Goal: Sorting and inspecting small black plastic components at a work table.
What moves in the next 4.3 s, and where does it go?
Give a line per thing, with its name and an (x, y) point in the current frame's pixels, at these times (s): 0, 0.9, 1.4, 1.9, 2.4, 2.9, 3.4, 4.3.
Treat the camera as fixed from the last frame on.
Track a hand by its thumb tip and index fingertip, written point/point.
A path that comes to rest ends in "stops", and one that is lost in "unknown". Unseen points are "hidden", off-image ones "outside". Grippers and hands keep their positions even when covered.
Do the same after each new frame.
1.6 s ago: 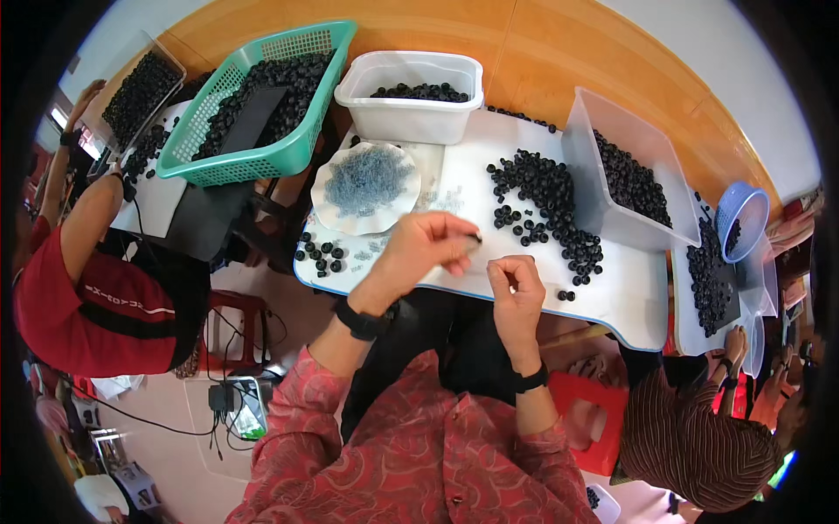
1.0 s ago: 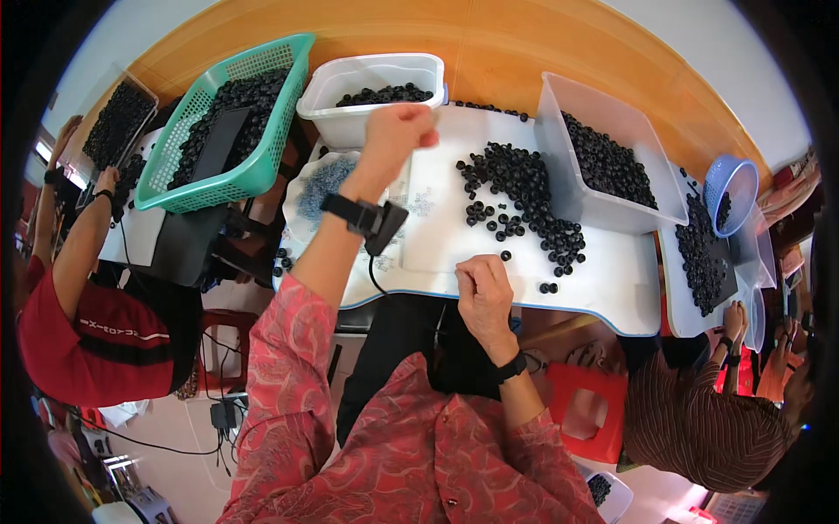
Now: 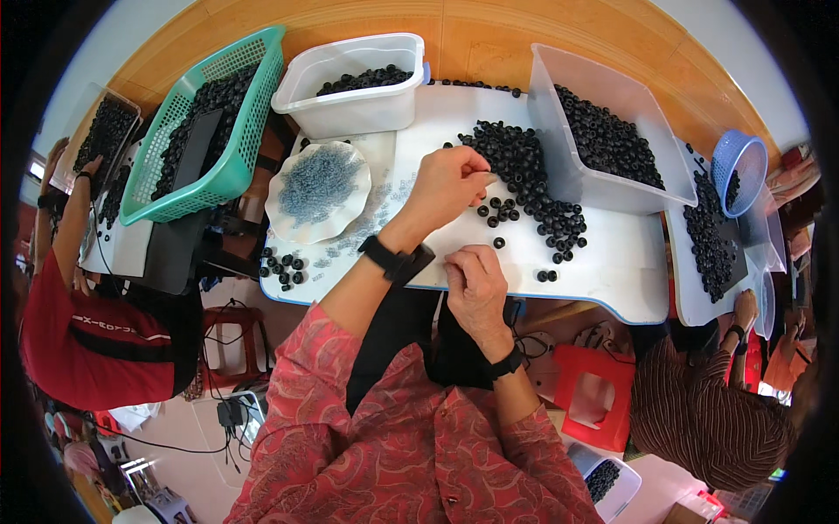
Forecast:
round black plastic cap: (482, 211) (482, 211) (461, 207) (458, 216) (451, 221) (431, 252) (414, 255) (400, 261)
left hand: (491, 182)/(485, 178) (461, 249)/(465, 240) (455, 222)/(463, 203) (461, 225)/(460, 208) (455, 232)/(453, 217) (434, 256)/(440, 245) (408, 258)/(420, 239) (395, 263)/(406, 248)
right hand: (455, 267)/(454, 262) (470, 259)/(470, 247) (467, 260)/(471, 254) (465, 259)/(470, 253) (466, 260)/(472, 254) (470, 261)/(470, 248) (471, 255)/(468, 245) (433, 207)/(428, 198)

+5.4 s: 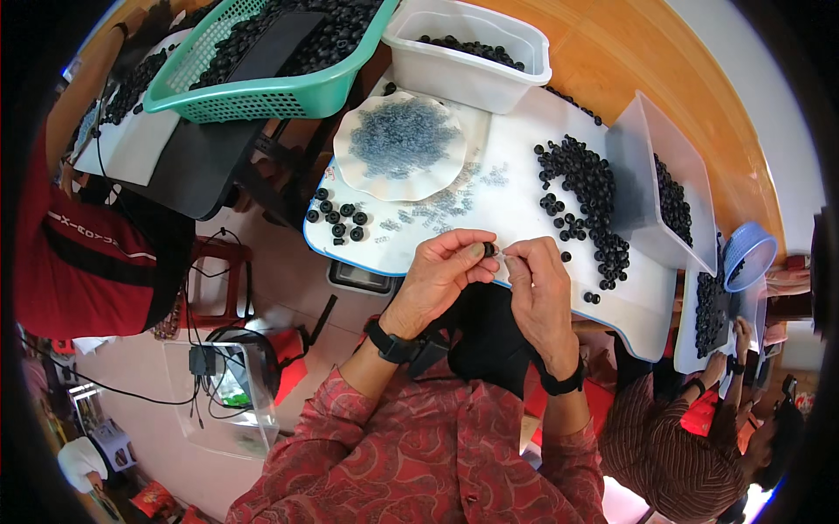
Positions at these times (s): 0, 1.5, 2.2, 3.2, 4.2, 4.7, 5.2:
round black plastic cap: (489, 249) (496, 268) (501, 271) hidden (504, 274) stops
small metal spring: (501, 254) (497, 268) (503, 271) hidden hidden hidden hidden
left hand: (477, 247)/(490, 236) (482, 262)/(500, 253) (488, 266)/(504, 257) unknown
right hand: (513, 258)/(513, 253) (522, 281)/(512, 263) (519, 285)/(519, 270) (511, 282)/(513, 269) (512, 283)/(515, 272) unknown

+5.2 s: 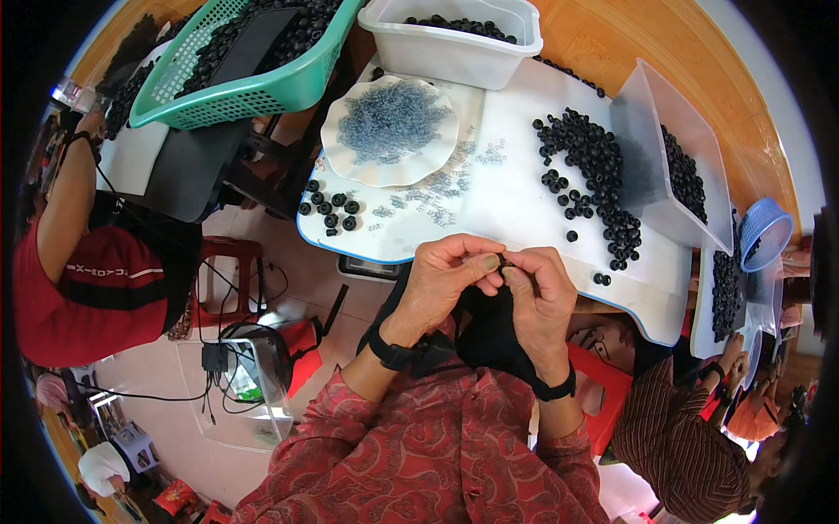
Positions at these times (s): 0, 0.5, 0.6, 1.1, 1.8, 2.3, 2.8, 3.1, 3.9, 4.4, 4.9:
round black plastic cap: (501, 261) hidden hidden hidden hidden hidden hidden hidden (492, 212) (481, 221) (509, 90)
left hand: (491, 257)/(500, 247) (501, 231)/(506, 232) (502, 223)/(505, 225) (503, 211)/(504, 209) (517, 232)/(520, 215) (513, 240)/(513, 222) (514, 238)/(511, 219) (507, 224)/(512, 209) (482, 203)/(493, 199) (477, 210)/(483, 209) (511, 75)/(501, 98)
right hand: (510, 267)/(513, 256) (508, 249)/(508, 235) (509, 239)/(509, 227) (514, 221)/(512, 215) (499, 221)/(496, 178) (498, 223)/(498, 182) (496, 225)/(497, 187) (520, 220)/(520, 184) (507, 217)/(504, 216) (492, 226)/(495, 230) (497, 236)/(503, 240)

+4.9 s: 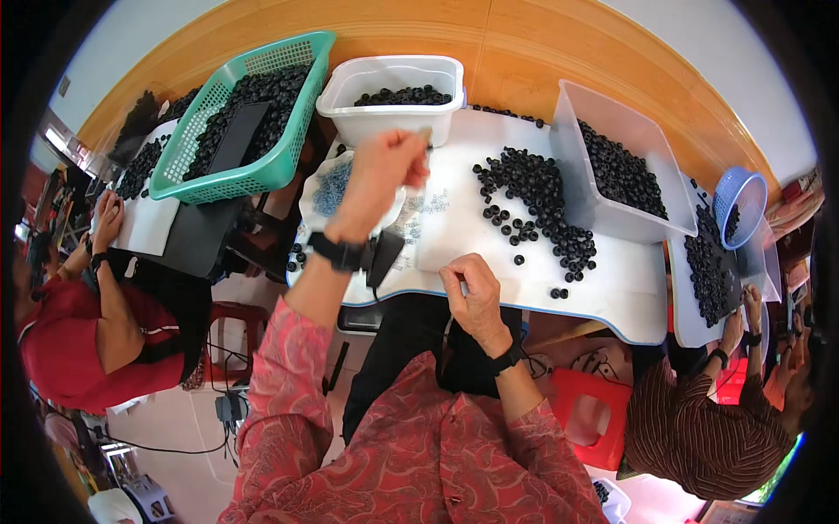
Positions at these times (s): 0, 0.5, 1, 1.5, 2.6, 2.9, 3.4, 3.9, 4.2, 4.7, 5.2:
round black plastic cap: (519, 259) (519, 259) (519, 259) hidden (422, 262) (424, 262) (425, 262) (427, 262) (427, 261) (429, 264) (441, 267)
left hand: (426, 134)/(425, 154) (475, 174)/(470, 179) (512, 255)/(512, 247) (507, 251)/(507, 240) (418, 265)/(428, 253) (421, 265)/(432, 253) unknown
right hand: (446, 271)/(452, 273) (445, 273)/(449, 274) (454, 289)/(456, 280) (460, 284)/(461, 278) (464, 250)/(462, 243) (470, 221)/(460, 202) (465, 222)/(460, 205) (463, 220)/(459, 209) (461, 225)/(459, 216) (462, 229)/(463, 226) (468, 274)/(467, 270)

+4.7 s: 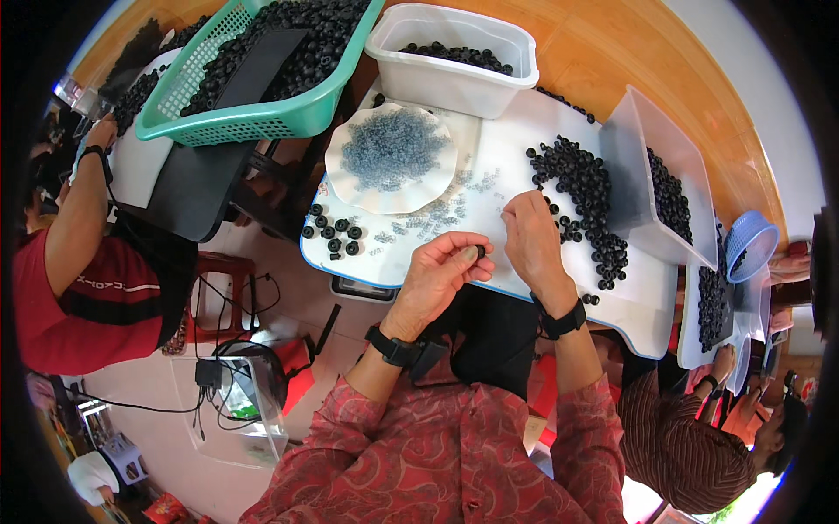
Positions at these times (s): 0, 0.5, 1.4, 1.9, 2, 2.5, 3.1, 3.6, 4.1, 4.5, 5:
round black plastic cap: (480, 252) (491, 255) (503, 266) (506, 272) (507, 273) (508, 272) (512, 274) (501, 260) stops
left hand: (471, 248)/(484, 237) (480, 255)/(490, 245) (490, 258)/(505, 253) (496, 267)/(509, 260) (497, 268)/(510, 261) (496, 266)/(512, 260) (504, 272)/(517, 263) (491, 257)/(504, 250) stops
right hand: (509, 214)/(511, 210) (514, 266)/(515, 262) (528, 279)/(525, 278) (518, 279)/(520, 278) (517, 278)/(519, 278) (517, 279)/(519, 281) (516, 278)/(522, 279) (544, 239)/(543, 233) (549, 198)/(539, 180) (559, 207)/(546, 199) (570, 209)/(561, 201)

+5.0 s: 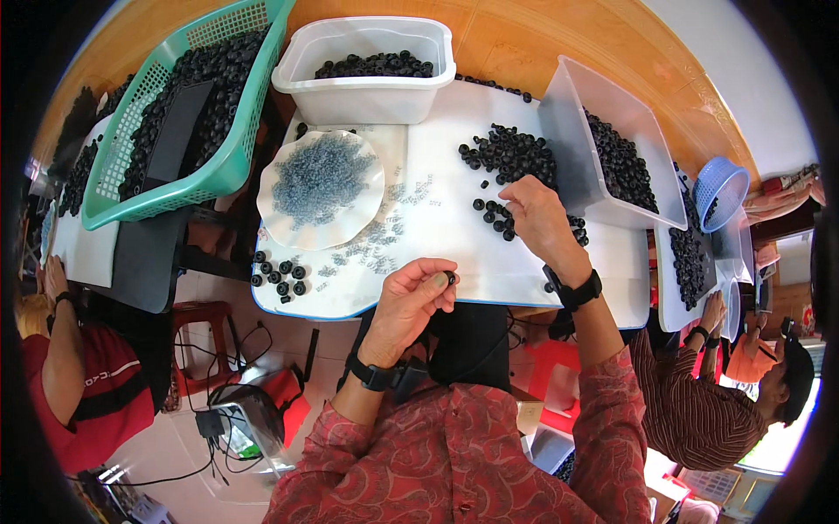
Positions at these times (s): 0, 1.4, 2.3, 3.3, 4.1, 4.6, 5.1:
round black plastic cap: (450, 276) (445, 274) (473, 291) (471, 282) (474, 284) stops
small black plastic plug: hidden hidden (508, 287) (485, 284) stops
left hand: (440, 277)/(452, 265) (437, 274)/(449, 261) (463, 290)/(477, 278) (458, 278)/(475, 270) (463, 281)/(478, 271) (464, 283)/(478, 271) (468, 287)/(479, 273)
right hand: (516, 202)/(505, 195) (520, 210)/(513, 203) (514, 292)/(506, 274) (487, 290)/(485, 277) stops

